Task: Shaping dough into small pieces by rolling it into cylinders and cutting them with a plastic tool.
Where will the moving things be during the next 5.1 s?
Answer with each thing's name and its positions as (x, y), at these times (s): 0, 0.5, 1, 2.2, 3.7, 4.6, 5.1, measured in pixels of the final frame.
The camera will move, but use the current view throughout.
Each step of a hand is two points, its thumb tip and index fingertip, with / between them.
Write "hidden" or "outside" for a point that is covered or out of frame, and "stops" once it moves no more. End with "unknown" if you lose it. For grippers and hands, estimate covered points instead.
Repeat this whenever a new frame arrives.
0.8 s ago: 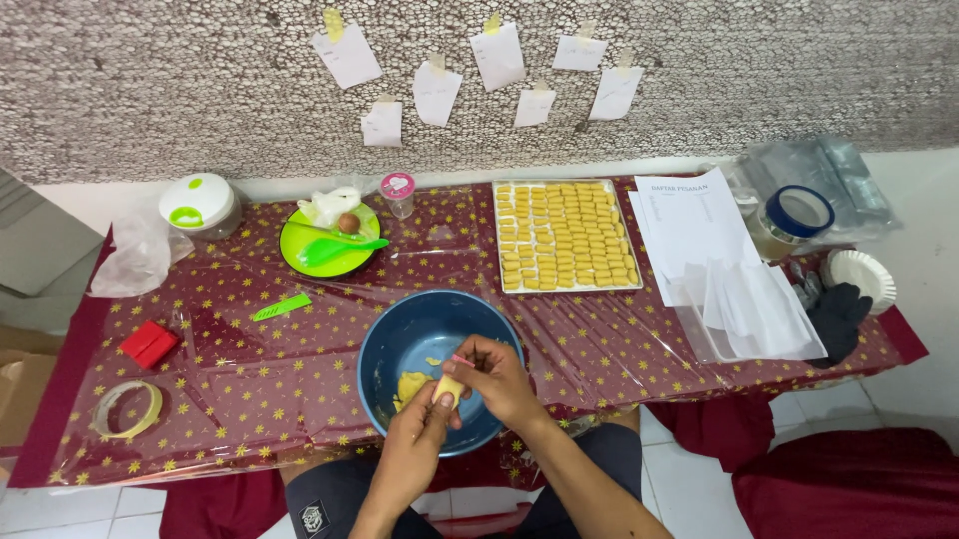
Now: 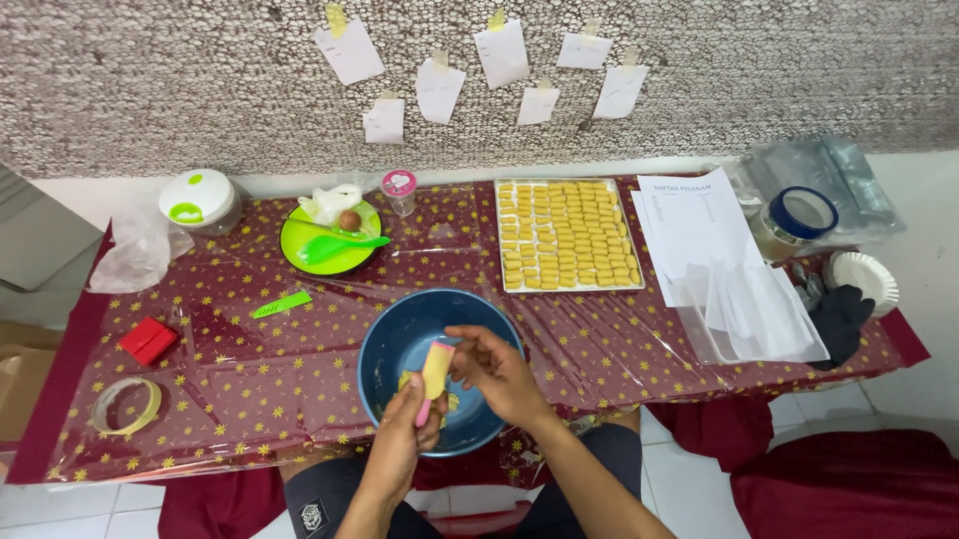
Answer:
pink plastic dough mold: (433, 380) (435, 379) (437, 380) (448, 389) (454, 403) (448, 391) (434, 387)
small yellow dough piece: (436, 370) (437, 368) (439, 368) (459, 364) (471, 377) (472, 358) (502, 276)
left hand: (420, 377)/(446, 379) (417, 372)/(439, 398) (404, 373)/(460, 378) (411, 375)/(468, 375) (443, 387)/(480, 397) (435, 383)/(466, 396) (420, 377)/(447, 379)
right hand: (452, 362)/(443, 335) (432, 395)/(434, 330) (428, 396)/(435, 334) (435, 374)/(445, 323) (456, 354)/(455, 335) (475, 356)/(460, 351) (507, 280)/(496, 271)

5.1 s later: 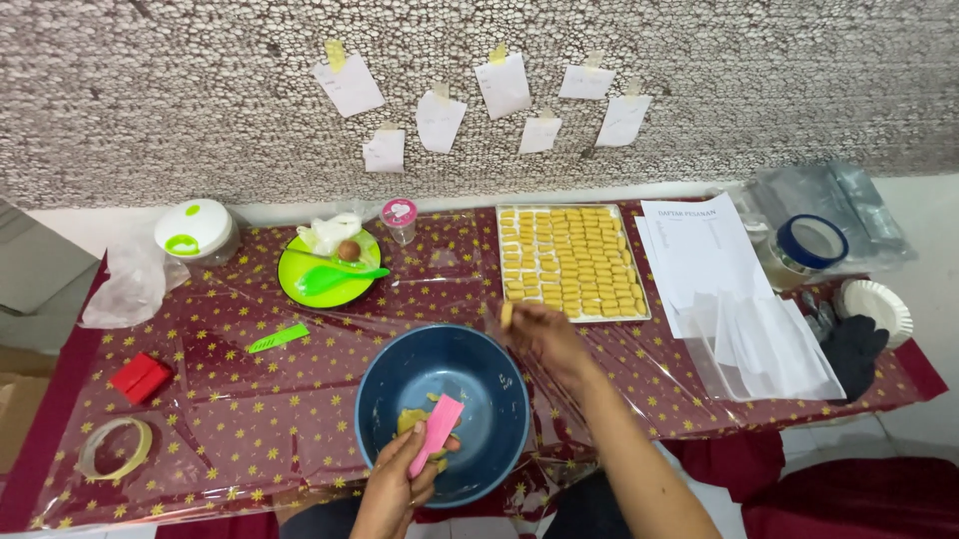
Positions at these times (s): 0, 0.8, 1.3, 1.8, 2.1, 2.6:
pink plastic dough mold: (436, 433) (433, 432) (433, 432) (393, 378) (392, 382) (409, 377)
small yellow dough piece: (506, 314) (515, 266) hidden hidden hidden hidden
large yellow dough lump: (417, 428) (417, 428) (417, 428) (417, 428) (417, 428) (433, 448)
left hand: (421, 424)/(450, 424) (419, 421)/(453, 425) (416, 422)/(450, 425) (387, 387)/(375, 355) (385, 391)/(376, 356) (408, 402)/(429, 384)
right hand: (511, 319)/(500, 308) (514, 269)/(511, 261) (522, 268)/(510, 259) (447, 422)/(422, 394) (455, 412)/(442, 407) (462, 431)/(448, 427)

